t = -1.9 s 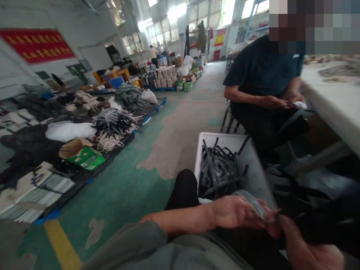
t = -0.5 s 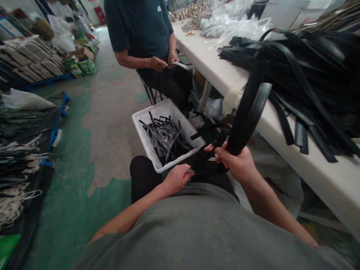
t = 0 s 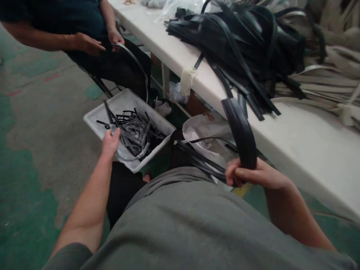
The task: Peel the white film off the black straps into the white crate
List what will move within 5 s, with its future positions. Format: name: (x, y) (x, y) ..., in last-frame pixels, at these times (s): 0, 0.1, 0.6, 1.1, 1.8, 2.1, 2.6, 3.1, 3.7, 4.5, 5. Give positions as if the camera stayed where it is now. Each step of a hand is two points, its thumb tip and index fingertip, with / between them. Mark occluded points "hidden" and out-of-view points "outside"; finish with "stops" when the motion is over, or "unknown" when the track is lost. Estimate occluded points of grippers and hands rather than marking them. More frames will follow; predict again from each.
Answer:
bunch of black straps: (245, 146) (279, 169) (229, 148) (217, 141) (178, 102) (154, 112) (149, 106) (143, 142) (138, 138) (140, 135) (141, 135)
black strap in film: (119, 150) (112, 132) (127, 133) hidden hidden hidden hidden hidden hidden hidden hidden
white film sleeve: hidden hidden hidden hidden (155, 120) (145, 136) (130, 137) (143, 160) (142, 163) (144, 158) (147, 159)
left hand: (120, 130)/(118, 133) (115, 126)/(107, 124) (183, 150)/(182, 143) (170, 160)/(170, 157) (96, 159)/(117, 131) (133, 148)/(141, 147) (129, 163)/(129, 165) (138, 157)/(144, 158) (146, 158)/(146, 161) (145, 156)/(148, 159) (151, 165)/(152, 166)
right hand: (236, 171)/(228, 177) (272, 189)/(265, 198) (220, 149)/(219, 153) (208, 140)/(209, 142) (168, 120)/(165, 120) (155, 133)/(153, 134) (150, 121)/(146, 120) (138, 152)/(146, 157) (144, 150)/(150, 153) (146, 152)/(149, 154) (148, 150)/(152, 153)

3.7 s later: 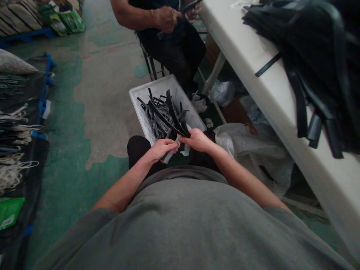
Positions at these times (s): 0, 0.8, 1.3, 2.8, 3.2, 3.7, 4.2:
bunch of black straps: (178, 124) (181, 122) (181, 123) (182, 135) (180, 136) (195, 136) (191, 122)
white film sleeve: (173, 149) (177, 146) (179, 147) (147, 133) (146, 131) (148, 125) (164, 124)
black strap: hidden hidden hidden (170, 141) (170, 142) (177, 141) (180, 133)
left hand: (180, 146)/(178, 149) (178, 144)/(179, 147) (181, 155)/(181, 156) (153, 128)/(156, 130) (156, 128)/(158, 131) (168, 133)/(167, 136) (183, 135)/(180, 138)
right hand: (180, 138)/(183, 142) (180, 140)/(182, 144) (182, 139)/(185, 144) (181, 150)/(186, 157) (180, 150)/(184, 156) (186, 147)/(182, 141) (190, 138)/(186, 130)

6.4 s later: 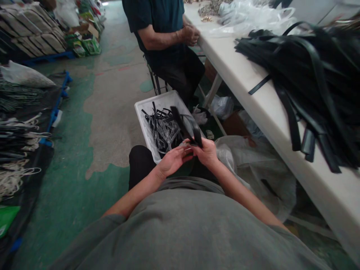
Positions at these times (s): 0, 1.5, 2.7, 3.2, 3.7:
bunch of black straps: (194, 133) (235, 122) (248, 172) (251, 164) (246, 130)
white film sleeve: (186, 144) (191, 162) hidden hidden hidden
black strap: (188, 148) (203, 150) hidden hidden hidden
left hand: (184, 146)/(188, 146) (196, 166)/(193, 167) unknown
right hand: (190, 143)/(185, 141) (215, 143)/(208, 145) (241, 182)/(250, 188) (245, 171)/(247, 173) (225, 140)/(224, 134)

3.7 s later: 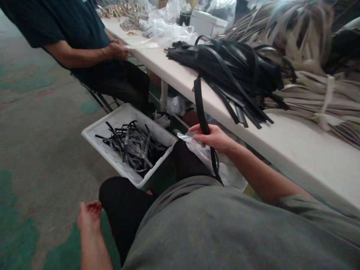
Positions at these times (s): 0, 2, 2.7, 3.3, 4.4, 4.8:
bunch of black straps: (204, 124) (169, 130) (156, 142) (162, 155) (165, 153) (161, 149)
white film sleeve: (188, 140) (168, 157) (165, 166) (137, 160) (138, 161) (143, 157)
left hand: (89, 186)/(99, 190) outside/(153, 243) (175, 175)/(174, 176) (143, 157)/(142, 158) (140, 155)/(141, 158) (151, 157)/(150, 160)
right hand: (193, 139)/(190, 133) (164, 151)/(166, 152) (161, 158)/(163, 159) (166, 167)/(167, 170) (166, 165)/(172, 169) (162, 163)/(166, 167)

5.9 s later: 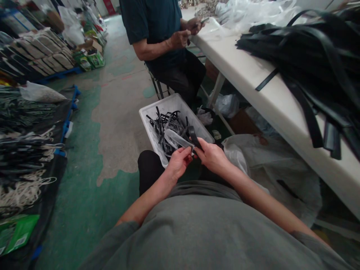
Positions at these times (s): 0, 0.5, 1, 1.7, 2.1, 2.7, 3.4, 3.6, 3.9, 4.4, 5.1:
bunch of black straps: (193, 137) (203, 142) (199, 141) (204, 143) (231, 179) (226, 135) (215, 146) (223, 152) (251, 153) (296, 182) (262, 179)
white film sleeve: (175, 139) (177, 143) (179, 143) (192, 149) (185, 155) (189, 175) (197, 162) (204, 158) (193, 177) (171, 139) hidden
black strap: (188, 148) (193, 152) (194, 152) (198, 155) (185, 155) (189, 175) (200, 161) (203, 160) (199, 173) (171, 139) hidden
left hand: (188, 146)/(185, 149) (188, 146)/(186, 149) (191, 148)/(188, 151) (189, 146)/(192, 144) (145, 118)/(147, 116) (183, 158)/(186, 157) (198, 165)/(199, 152) (198, 164)/(200, 161) (192, 177)/(190, 177) (157, 113)/(158, 115) (186, 171)/(184, 166)
right hand: (198, 151)/(195, 141) (201, 155)/(196, 146) (202, 154)/(198, 146) (203, 157)/(196, 156) (223, 184)/(220, 187) (219, 142)/(207, 128) (204, 157)/(202, 155) (212, 160)/(211, 160) (239, 161)/(234, 159) (287, 178)/(266, 174) (261, 184)/(264, 187)

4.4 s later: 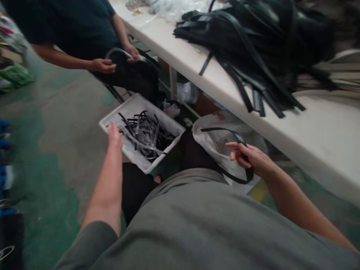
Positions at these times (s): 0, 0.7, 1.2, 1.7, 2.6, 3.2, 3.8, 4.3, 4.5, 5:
bunch of black straps: (243, 145) (228, 149) (247, 134) (228, 107) (199, 132) (274, 142) (164, 144) (162, 132) (161, 133) (158, 136)
white film sleeve: hidden hidden (233, 141) (204, 124) (176, 141) (167, 147) (154, 155) (155, 154) (156, 155) (156, 159)
left hand: (114, 123)/(117, 124) (165, 169)/(163, 165) (173, 162)/(172, 163) unknown
right hand: (236, 145)/(225, 146) (228, 154)/(231, 155) (235, 136)/(235, 141) (207, 111)/(214, 119) (191, 147)/(199, 146) (257, 150)/(247, 156) (157, 158)/(164, 158) (155, 145)/(167, 149) (156, 146)/(167, 149) (156, 140)/(157, 145)

